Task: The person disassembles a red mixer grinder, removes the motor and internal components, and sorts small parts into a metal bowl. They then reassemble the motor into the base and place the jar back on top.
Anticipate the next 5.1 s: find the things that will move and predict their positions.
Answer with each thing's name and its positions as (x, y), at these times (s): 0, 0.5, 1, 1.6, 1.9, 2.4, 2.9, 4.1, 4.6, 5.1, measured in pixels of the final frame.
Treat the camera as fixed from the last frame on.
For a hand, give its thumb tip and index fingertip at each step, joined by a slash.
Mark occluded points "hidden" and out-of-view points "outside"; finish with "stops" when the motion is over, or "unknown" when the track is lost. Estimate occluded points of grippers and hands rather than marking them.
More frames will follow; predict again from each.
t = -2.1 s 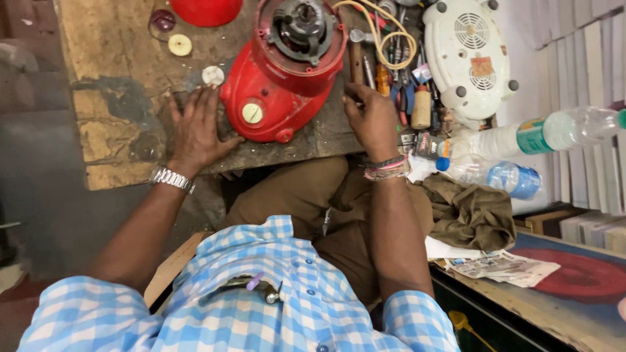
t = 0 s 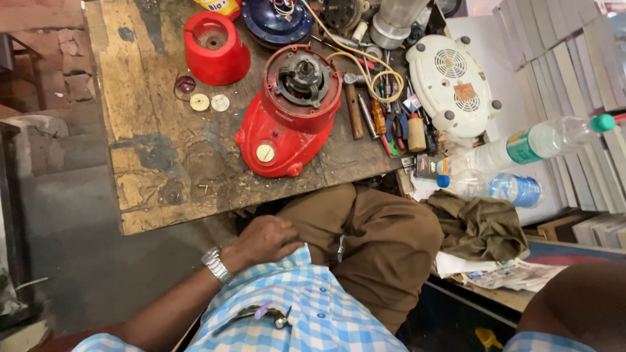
clear plastic mixer jar: (395, 17) (395, 17) (395, 17) (395, 17) (395, 17) (395, 17) (395, 17) (395, 17) (395, 17) outside
left hand: (301, 249)/(288, 242) (301, 236)/(291, 229) (273, 169)/(255, 145) (279, 158)/(254, 128) (278, 171)/(250, 135) (277, 184)/(251, 148) (278, 182)/(253, 146) (275, 189)/(250, 157) (290, 178)/(256, 135) (276, 177)/(246, 139)

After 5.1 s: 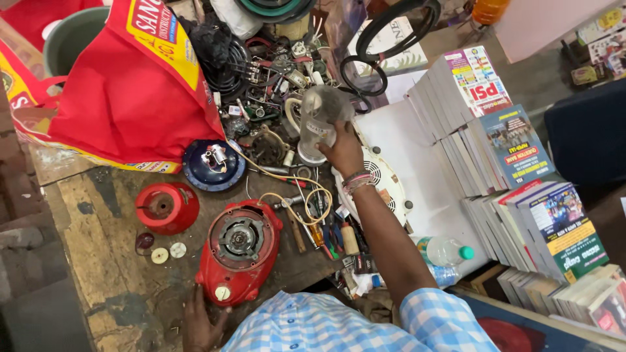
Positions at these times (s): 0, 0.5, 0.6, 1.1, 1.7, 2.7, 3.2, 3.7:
clear plastic mixer jar: (321, 122) (324, 164) (303, 176) (174, 258) (121, 294) (142, 285) stops
small metal bowl of parts: hidden (305, 104) (305, 104) (305, 104) (305, 104) (305, 104) (301, 104) (307, 129)
left hand: (233, 304)/(199, 275) (204, 268)/(162, 249) (214, 260)/(170, 235) (168, 312)/(154, 286) (141, 325)/(120, 322) (162, 285)/(99, 267) (153, 295)/(105, 282) (158, 288)/(113, 275)
right hand: (318, 147)/(334, 116) (331, 192)/(332, 188) (319, 211)/(320, 202) (229, 274)/(219, 249) (313, 192)/(317, 179) (294, 128)/(325, 96) (286, 121)/(315, 81) (298, 154)/(324, 117)

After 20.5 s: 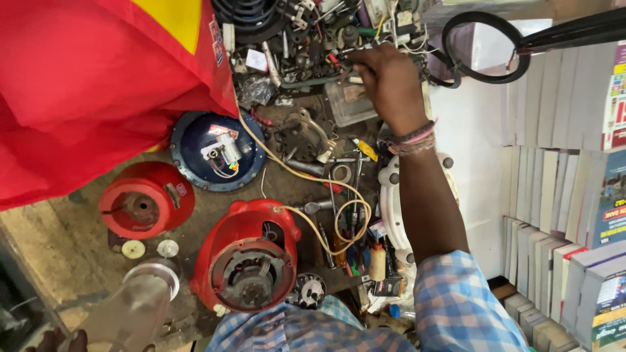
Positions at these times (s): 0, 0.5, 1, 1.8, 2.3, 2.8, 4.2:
right hand: (358, 72)/(351, 64) (331, 59)/(328, 47) (336, 61)/(333, 52) (333, 91)/(350, 64) (311, 249)/(326, 248) (321, 272)/(335, 256) (328, 257)/(330, 250)

